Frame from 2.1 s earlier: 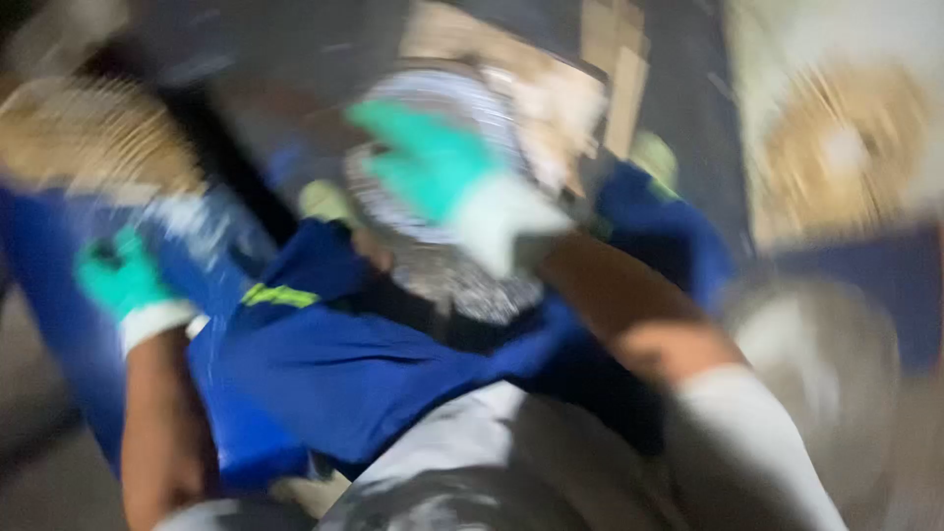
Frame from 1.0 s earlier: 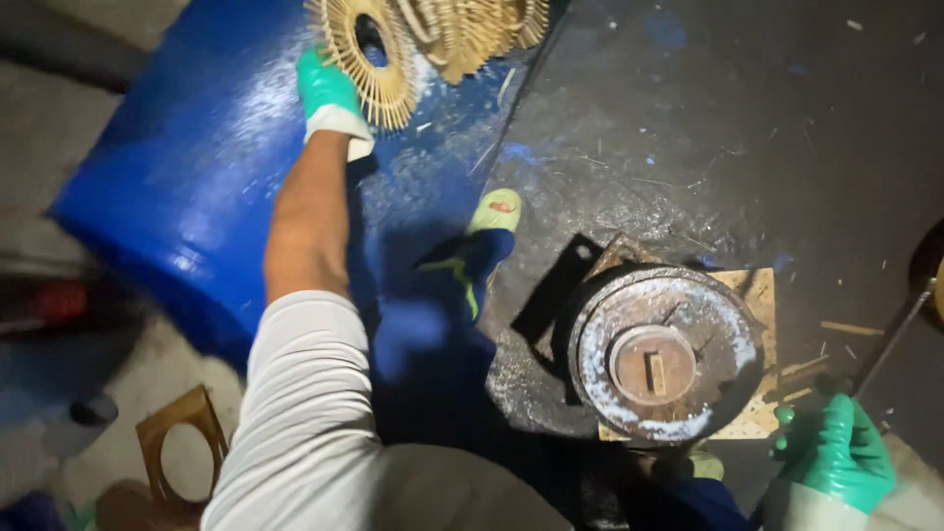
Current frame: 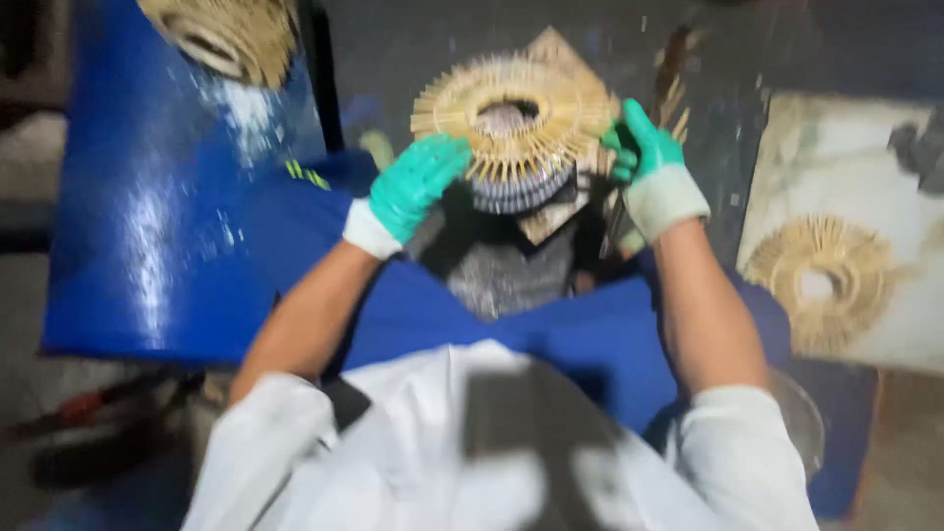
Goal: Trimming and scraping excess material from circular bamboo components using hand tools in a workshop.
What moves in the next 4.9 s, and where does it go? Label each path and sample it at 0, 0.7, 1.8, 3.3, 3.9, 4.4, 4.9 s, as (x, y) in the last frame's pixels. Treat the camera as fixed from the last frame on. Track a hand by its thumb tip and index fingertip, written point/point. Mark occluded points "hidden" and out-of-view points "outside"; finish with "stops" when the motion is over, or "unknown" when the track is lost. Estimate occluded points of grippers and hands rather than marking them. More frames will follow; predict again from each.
spoked bamboo ring: (510, 115) (511, 129) (523, 115) (521, 38) (513, 20) (518, 24) (506, 26)
long dark metal knife: (646, 133) (646, 133) (646, 133) (570, 200) (579, 216) (575, 192) (570, 201)
left hand: (443, 174)/(463, 153) (498, 150)/(468, 124) (480, 190)/(497, 146) (451, 49)/(436, 8) (452, 47)/(441, 19) (459, 54)/(453, 10) (445, 48)/(427, 9)
right hand: (636, 102)/(618, 124) (596, 141)/(603, 153) (604, 106)/(614, 111) (579, 177)/(559, 151) (594, 163)/(582, 128) (575, 177)/(556, 147) (562, 188)/(550, 158)

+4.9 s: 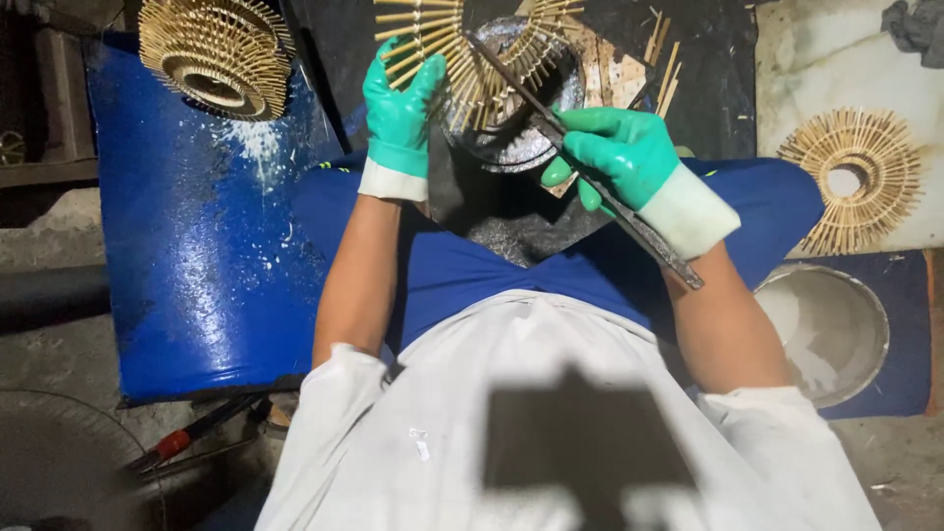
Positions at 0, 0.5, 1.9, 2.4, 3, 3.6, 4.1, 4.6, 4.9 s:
spoked bamboo ring: (484, 27) (486, 26) (462, 18) (483, 19) (483, 15) (474, 17) (481, 20) (461, 19) (476, 21)
long dark metal knife: (581, 159) (587, 160) (574, 140) (579, 160) (588, 166) (579, 145) (583, 161) (579, 134) (593, 166)
right hand: (571, 143)/(554, 123) (576, 146)/(556, 125) (584, 119)/(559, 96) (574, 132)/(557, 103) (581, 122)/(560, 95) (579, 128)/(558, 108) (574, 142)/(555, 123) (587, 119)/(567, 95) (578, 144)/(558, 122)

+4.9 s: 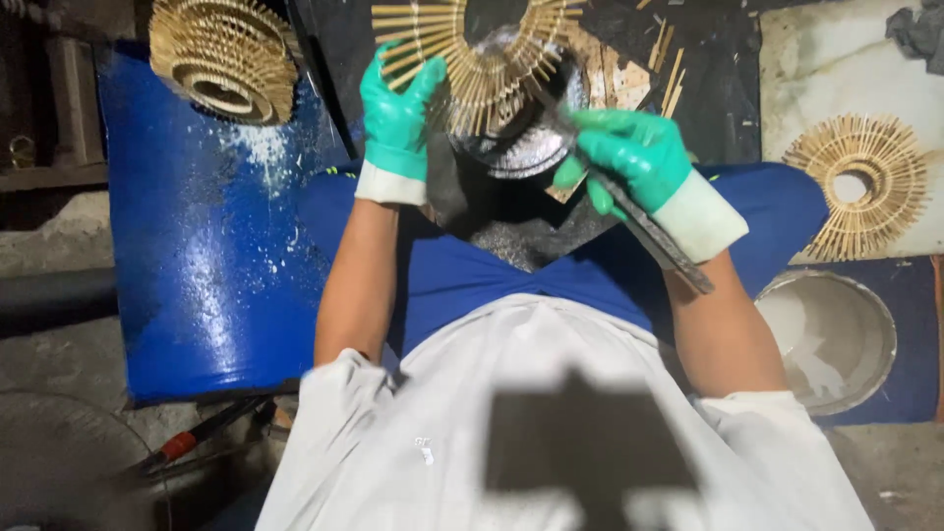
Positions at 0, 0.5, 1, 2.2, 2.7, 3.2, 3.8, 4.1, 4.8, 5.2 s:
spoked bamboo ring: (484, 30) (476, 28) (486, 27) (492, 27) (482, 23) (488, 31) (502, 47) (515, 38) (491, 32) (455, 62)
long dark metal knife: (599, 171) (582, 151) (605, 181) (604, 164) (598, 142) (586, 141) (605, 141) (593, 157) (587, 141) (634, 80)
left hand: (436, 63)/(421, 43) (457, 68)/(440, 40) (438, 62)/(426, 41) (439, 63)/(425, 40) (465, 75)/(440, 30) (438, 63)/(425, 40) (426, 58)/(415, 34) (429, 45)/(417, 13) (436, 57)/(427, 41) (418, 76)/(408, 64)
right hand: (584, 149)/(564, 128) (586, 128)/(559, 105) (590, 132)/(569, 103) (590, 145)/(568, 126) (607, 117)/(579, 97) (598, 125)/(572, 100) (608, 129)/(581, 102) (598, 134)/(575, 117) (599, 131)/(573, 112) (690, 68)/(682, 37)

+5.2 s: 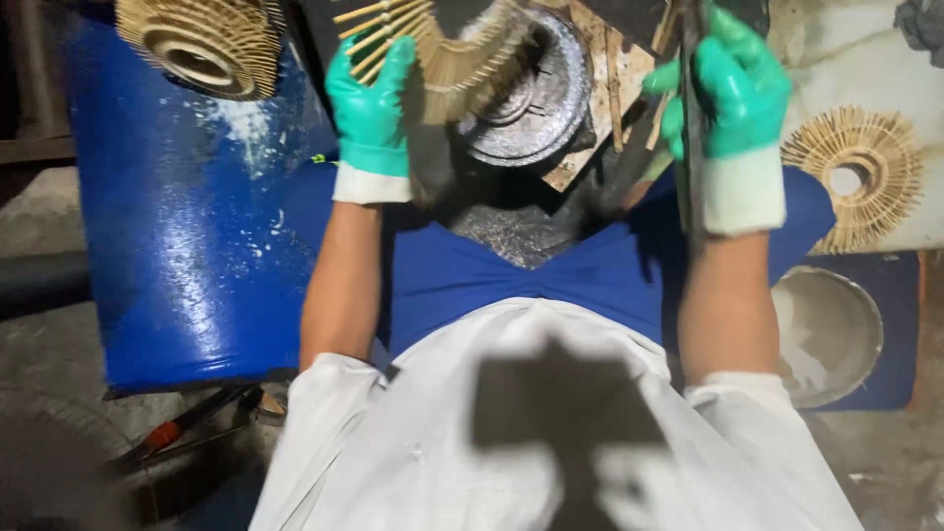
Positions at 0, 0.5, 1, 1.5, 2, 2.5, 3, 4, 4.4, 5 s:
spoked bamboo ring: (443, 30) (516, 107) (528, 89) (527, 86) (527, 85) (515, 83) (514, 89) (517, 83) (518, 82) (513, 89)
long dark metal knife: (693, 111) (601, 99) (557, 79) stops
round metal turntable: (516, 89) (516, 89) (516, 89) (516, 89) (515, 65) (502, 65) (501, 70) (501, 60) (503, 57) (499, 65)
left hand: (403, 46)/(392, 31) (503, 172)/(512, 147) (473, 106)/(438, 74) (465, 112)/(444, 95) (464, 109)/(438, 91) (489, 108)/(477, 96) (496, 95)/(485, 71) (474, 102)/(476, 80) (479, 102)/(484, 91) (486, 90)/(480, 70)
right hand: (700, 56)/(692, 19) (609, 121)/(615, 92) (615, 50)/(626, 28) (581, 61)/(609, 40) (571, 55)/(593, 49) outside (509, 63)/(539, 48) (527, 39)/(553, 34) (552, 1)/(567, 9) (535, 40)/(564, 48)

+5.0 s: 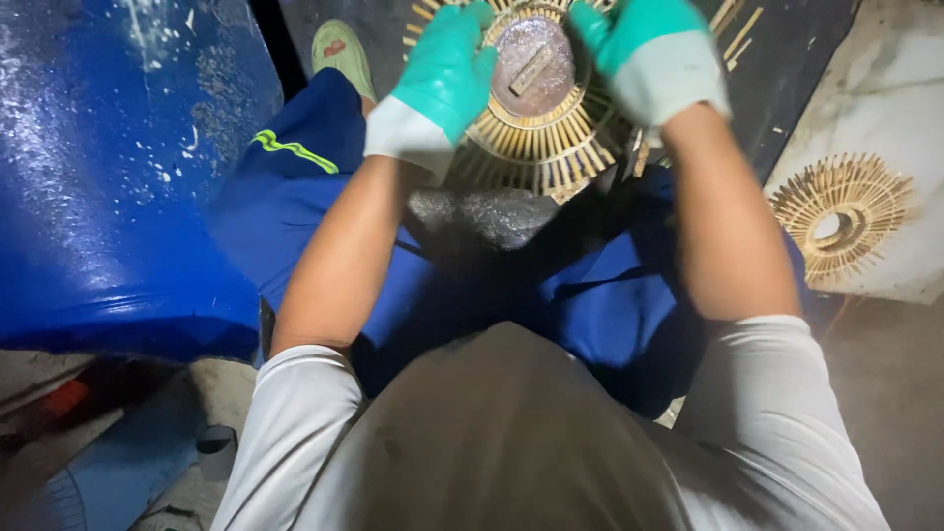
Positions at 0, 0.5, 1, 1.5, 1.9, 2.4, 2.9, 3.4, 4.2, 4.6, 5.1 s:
spoked bamboo ring: (531, 71) (538, 75) (532, 75) (537, 71) (527, 70) (517, 75) (522, 78) (516, 59) (507, 55) (512, 58) (521, 53)
long dark metal knife: (628, 155) (628, 155) (628, 155) (628, 155) (628, 155) (628, 155) (652, 97) (736, 170) hidden (720, 354) (719, 344)
round metal turntable: (531, 69) (539, 74) (532, 75) (537, 73) (532, 70) (516, 77) (526, 78) (523, 60) (519, 54) (523, 58) (531, 55)
left hand: (488, 53)/(486, 13) (495, 75)/(499, 46) (489, 65)/(478, 29) (481, 73)/(489, 51) (544, 88)/(531, 33) (487, 84)/(472, 45) (525, 85)/(529, 36) (512, 97)/(517, 18) (526, 86)/(525, 25) (525, 90)/(532, 33) (526, 91)/(536, 46)
right hand: (590, 10)/(626, 30) (578, 14)/(579, 17) (586, 16)/(599, 16) (654, 16)/(670, 29) (641, 112)/(659, 118) (603, 138)/(633, 129) (611, 129)/(623, 130) (674, 133)/(673, 116) (726, 215)/(710, 175) (600, 183)/(601, 150) (604, 180)/(597, 159)

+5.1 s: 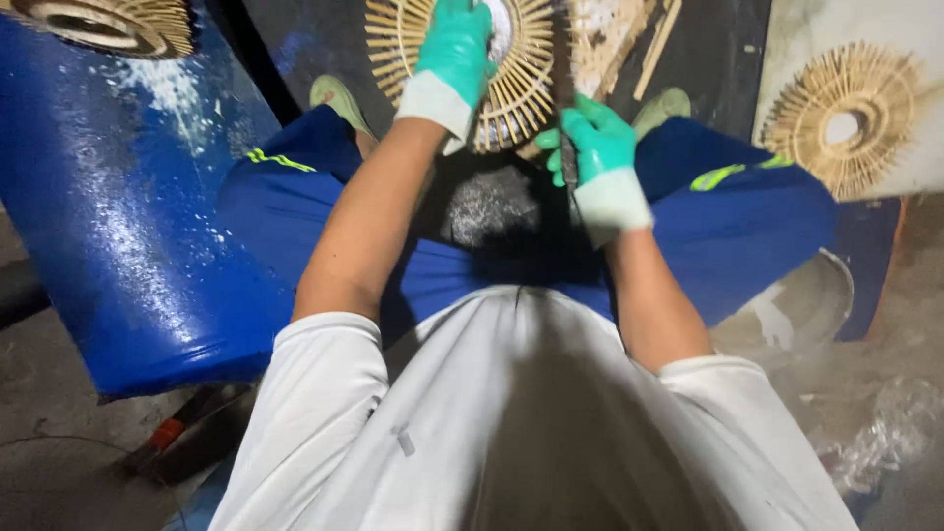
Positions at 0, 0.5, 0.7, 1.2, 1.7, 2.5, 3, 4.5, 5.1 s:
spoked bamboo ring: (472, 37) (473, 37) (475, 43) (479, 38) (488, 44) (485, 55) (487, 58) (472, 66) (476, 59)
long dark metal knife: (568, 133) (605, 154) (597, 170) (593, 179) (577, 162) (601, 187) (583, 157) (630, 164) (628, 174)
round metal turntable: (481, 35) (481, 36) (483, 41) (486, 37) (495, 41) (493, 53) (493, 57) (478, 65) (478, 56)
left hand: (487, 68)/(483, 26) (486, 51)/(488, 35) (487, 52)/(490, 32) (492, 60)/(495, 35) (509, 76)/(486, 4) (494, 78)/(492, 11) (500, 92)/(493, 23) (469, 72)/(483, 44) (475, 77)/(490, 33)
right hand: (567, 119)/(561, 106) (604, 147)/(603, 128) (598, 153)/(598, 131) (600, 155)/(597, 137) (584, 132)/(585, 110) (607, 157)/(597, 143) (580, 139)/(577, 119) (573, 134)/(569, 119) (576, 133)/(575, 118)

